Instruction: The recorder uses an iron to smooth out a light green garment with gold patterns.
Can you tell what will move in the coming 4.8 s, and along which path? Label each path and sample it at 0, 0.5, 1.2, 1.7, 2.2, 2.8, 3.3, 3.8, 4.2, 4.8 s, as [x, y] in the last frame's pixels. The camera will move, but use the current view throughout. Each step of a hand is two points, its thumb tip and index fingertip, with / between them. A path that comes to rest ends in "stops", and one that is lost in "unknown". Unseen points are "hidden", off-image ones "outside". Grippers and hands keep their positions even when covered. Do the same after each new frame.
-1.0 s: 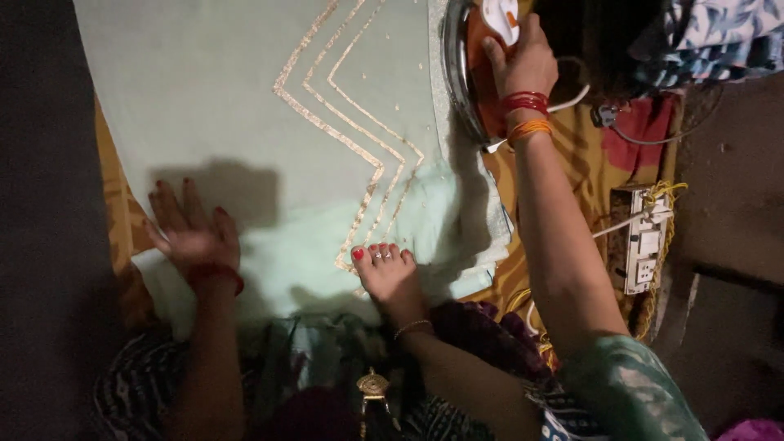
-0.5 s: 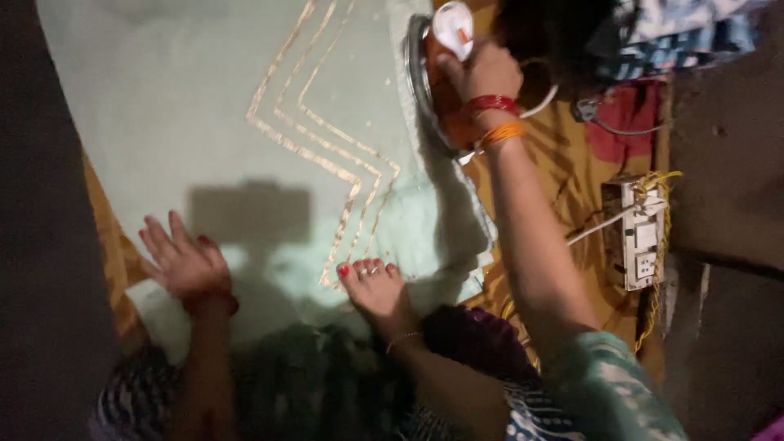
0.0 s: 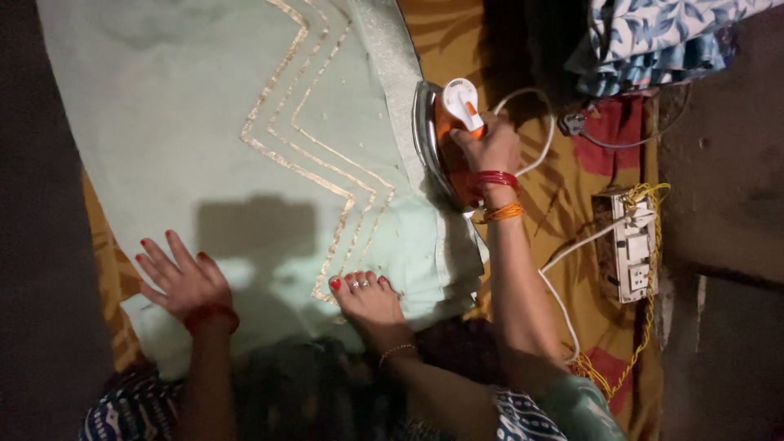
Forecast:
orange and white electric iron: [451, 137] [484, 40] [515, 92] [519, 80] stops
light green garment with gold zigzags: [263, 169] [263, 169] [263, 169] [263, 169] [258, 188] [252, 193] [256, 204] [263, 177] [265, 137] [278, 142]
left hand: [203, 255]/[170, 232] [206, 261]/[173, 236] [203, 255]/[169, 231] [155, 177]/[78, 172] [119, 179]/[84, 191] [106, 238]/[107, 206] [115, 256]/[118, 241] [122, 234]/[124, 229] [108, 191]/[89, 187] [278, 170]/[275, 162]
right hand: [457, 134]/[476, 122] [505, 12]/[518, 13] [499, 117]/[516, 110] [384, 154]/[387, 145] [288, 159]/[275, 105] [297, 121]/[284, 114] [347, 166]/[331, 164] [362, 157]/[347, 127] [392, 107]/[403, 53] [420, 112]/[417, 110]

